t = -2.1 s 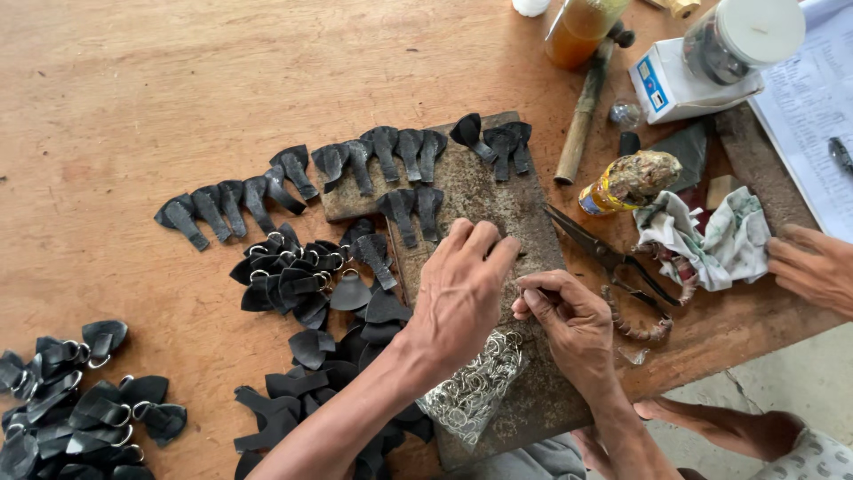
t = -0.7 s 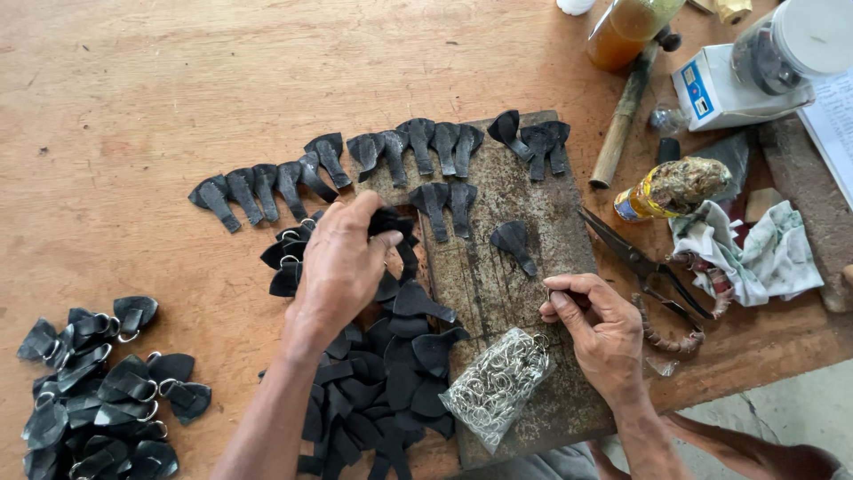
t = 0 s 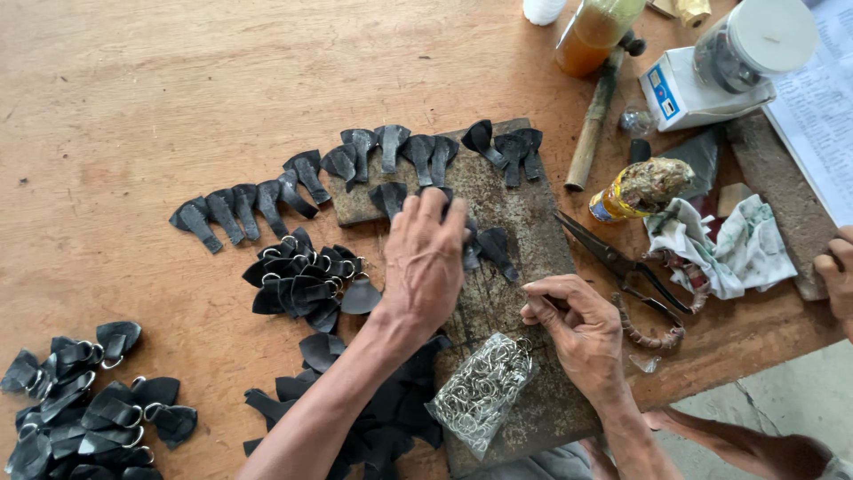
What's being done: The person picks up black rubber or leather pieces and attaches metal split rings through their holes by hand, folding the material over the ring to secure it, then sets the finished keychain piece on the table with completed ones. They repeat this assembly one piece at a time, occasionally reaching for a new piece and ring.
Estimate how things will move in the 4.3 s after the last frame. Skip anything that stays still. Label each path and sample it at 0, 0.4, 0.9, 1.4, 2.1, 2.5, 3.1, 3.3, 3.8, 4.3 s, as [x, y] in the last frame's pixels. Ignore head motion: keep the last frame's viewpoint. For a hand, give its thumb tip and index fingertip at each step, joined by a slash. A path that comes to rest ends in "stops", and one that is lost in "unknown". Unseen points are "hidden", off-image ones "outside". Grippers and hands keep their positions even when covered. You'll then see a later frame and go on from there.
black leather tab: [496, 249] [530, 277] [526, 300] [503, 306] [493, 304] [490, 305] [485, 311] [488, 310] [489, 328] [488, 326]
silver metal ring: [524, 293] [575, 320] [580, 309] [555, 307] [539, 316] [534, 316] [528, 315] [526, 322] [522, 329] [518, 332]
left hand: [464, 229]/[458, 209] [523, 283]/[529, 263] [533, 317]/[537, 289] [524, 329]/[523, 310] [517, 330]/[515, 312] [511, 329]/[510, 311] [509, 332]/[507, 317] [511, 336]/[511, 316] [525, 373]/[529, 330] [510, 359]/[510, 330]
right hand: [528, 302]/[526, 288] [583, 330]/[577, 318] [579, 325]/[582, 313] [568, 308]/[560, 292] [536, 336]/[540, 308] [534, 332]/[537, 309] [529, 332]/[531, 307] [525, 341]/[526, 313] [531, 336]/[531, 306] [535, 338]/[529, 317]

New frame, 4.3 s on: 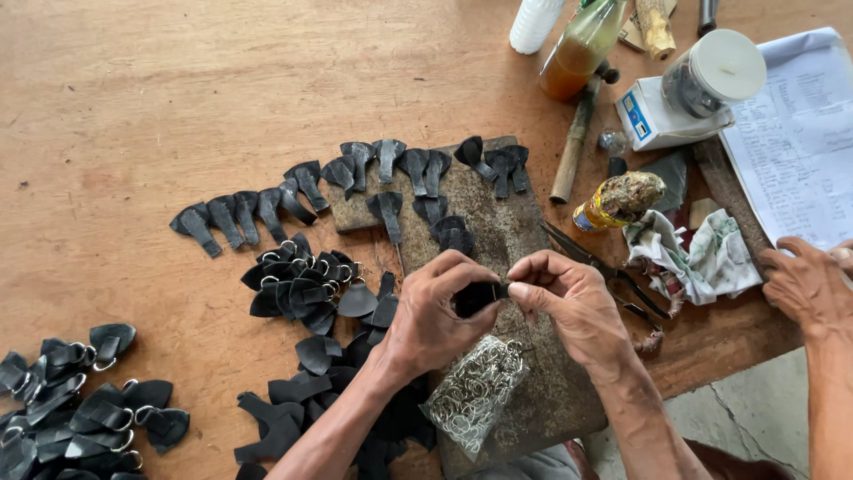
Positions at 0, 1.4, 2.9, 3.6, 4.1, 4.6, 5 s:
black leather tab: [475, 297] [477, 261] [472, 261] stops
silver metal ring: [503, 289] [494, 266] hidden hidden hidden hidden hidden
left hand: [496, 306]/[496, 279] [496, 287]/[482, 270] [470, 278]/[473, 271] [460, 275]/[465, 246] [447, 265]/[455, 247] [437, 257]/[438, 235] [432, 252]/[433, 232]
right hand: [517, 292]/[512, 276] [503, 273]/[499, 268] [489, 272]/[480, 258] [490, 266]/[484, 252] [489, 263]/[483, 251] [489, 259]/[484, 250] [484, 257]/[479, 247]

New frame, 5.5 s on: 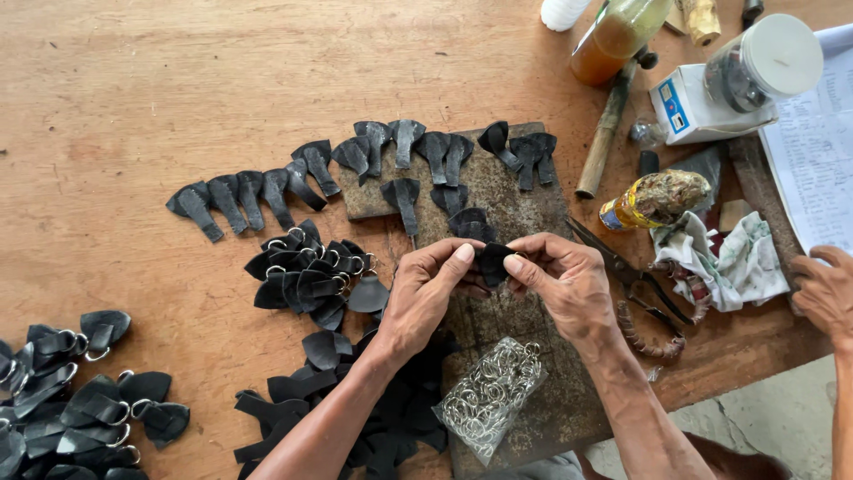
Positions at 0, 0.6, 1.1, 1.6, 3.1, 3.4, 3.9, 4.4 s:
black leather tab: [492, 263] [487, 269] [481, 287] [485, 276] [501, 278] [496, 277] [449, 265] [398, 252]
left hand: [466, 247]/[487, 253] [484, 274]/[482, 267] [487, 284]/[485, 280] [480, 285]/[487, 271] [500, 289]/[502, 279] [492, 282]/[496, 276] [512, 301]/[510, 305] [390, 257]/[397, 241]
right hand: [510, 264]/[507, 251] [502, 276]/[496, 261] [501, 278]/[496, 271] [506, 288]/[507, 279] [519, 286]/[515, 276] [514, 286]/[509, 280] [521, 289]/[520, 284] [512, 280]/[507, 256]

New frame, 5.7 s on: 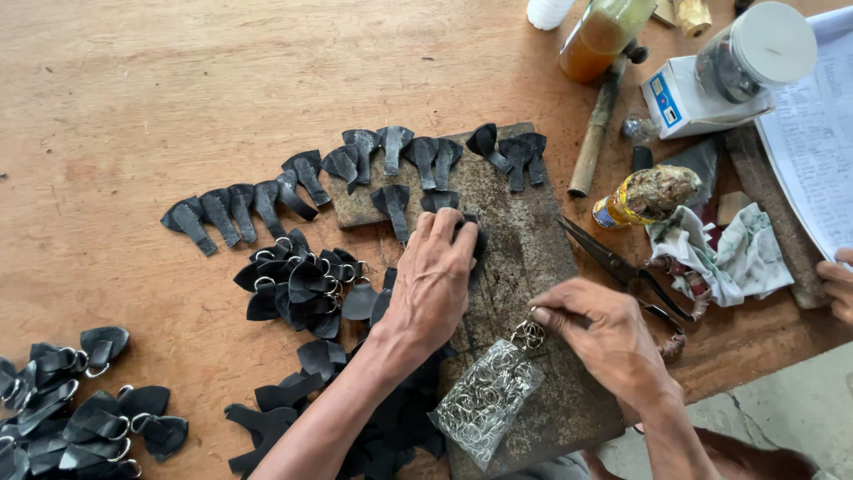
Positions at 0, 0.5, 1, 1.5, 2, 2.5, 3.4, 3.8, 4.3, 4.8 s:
black leather tab: [476, 240] [476, 279] [472, 274] [462, 279] [465, 283] [461, 281] [471, 291] [475, 304] [472, 285] [473, 285]
silver metal ring: [533, 317] [547, 284] [518, 282] [496, 281] [504, 288] [493, 290] [494, 287] [497, 297] [495, 286] [493, 288]
left hand: [460, 255]/[468, 226] [474, 290]/[475, 272] [479, 280]/[478, 263] [477, 291]/[476, 273] [473, 289]/[472, 276] [475, 289]/[472, 274] [500, 311]/[501, 272] [497, 318]/[499, 286] [491, 307]/[488, 271] [487, 298]/[479, 268]
right hand: [537, 318]/[533, 306] [550, 300]/[549, 282] [534, 286]/[527, 271] [499, 302]/[499, 270] [505, 304]/[506, 279] [496, 304]/[497, 280] [506, 293]/[504, 276] [506, 297]/[509, 288] [514, 291]/[510, 282] [503, 299]/[494, 278]

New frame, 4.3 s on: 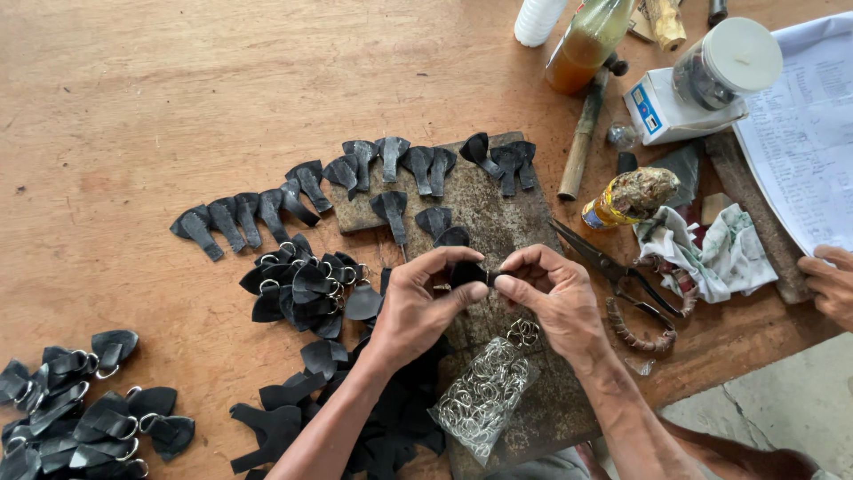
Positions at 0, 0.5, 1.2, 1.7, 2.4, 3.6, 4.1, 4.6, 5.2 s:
black leather tab: [468, 276] [469, 276] [477, 263] [472, 256] [470, 261] stops
silver metal ring: [489, 276] [487, 277] [493, 269] [488, 258] [490, 255] hidden hidden hidden [483, 256]
left hand: [485, 292]/[481, 260] [481, 285]/[473, 258] [483, 279]/[474, 271] [478, 280]/[475, 272] [462, 272]/[451, 257] [436, 244]/[443, 234] [433, 243]/[446, 237] [434, 244]/[453, 241] [464, 270]/[462, 258]
right hand: [507, 280]/[503, 273] [497, 288]/[488, 271] [494, 274]/[492, 269] [487, 269]/[482, 252] [487, 265]/[480, 252] [485, 257]/[481, 247] [484, 258]/[480, 249] [485, 259]/[482, 247] [479, 266]/[475, 254]

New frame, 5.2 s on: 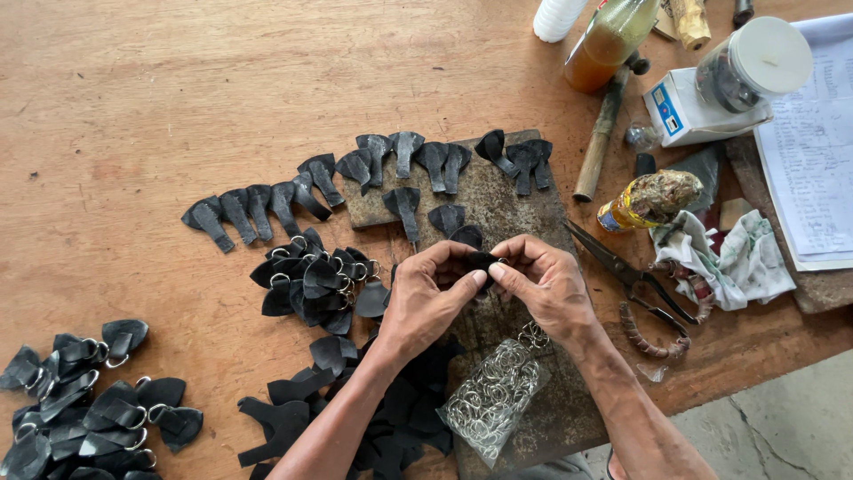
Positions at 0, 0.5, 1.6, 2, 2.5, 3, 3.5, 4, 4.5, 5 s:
black leather tab: [481, 264] [473, 263] [481, 264] [474, 272] [397, 266] [319, 261] stops
black leather tab: [446, 217] [446, 217] [446, 217] [446, 217] [446, 217] [446, 217] [446, 217] [460, 216] [475, 244] [464, 244]
silver metal ring: hidden hidden hidden hidden hidden [534, 319] [543, 317] [554, 287] [531, 235] [510, 237]
left hand: [481, 273]/[478, 261] [476, 264]/[469, 256] [479, 269]/[484, 256] [472, 273]/[469, 269] [466, 281]/[476, 265] [321, 268]/[321, 239] [414, 213]/[416, 186] [452, 228]/[459, 207] [479, 249]/[472, 237] [463, 245]/[462, 231]
right hand: [494, 269]/[491, 257] [487, 270]/[497, 270] [498, 270]/[498, 258] [490, 271]/[492, 255] [484, 283]/[484, 262] [545, 330]/[534, 310] [550, 329]/[552, 310] [558, 295]/[559, 283] [542, 240]/[549, 234] [509, 247]/[519, 224]

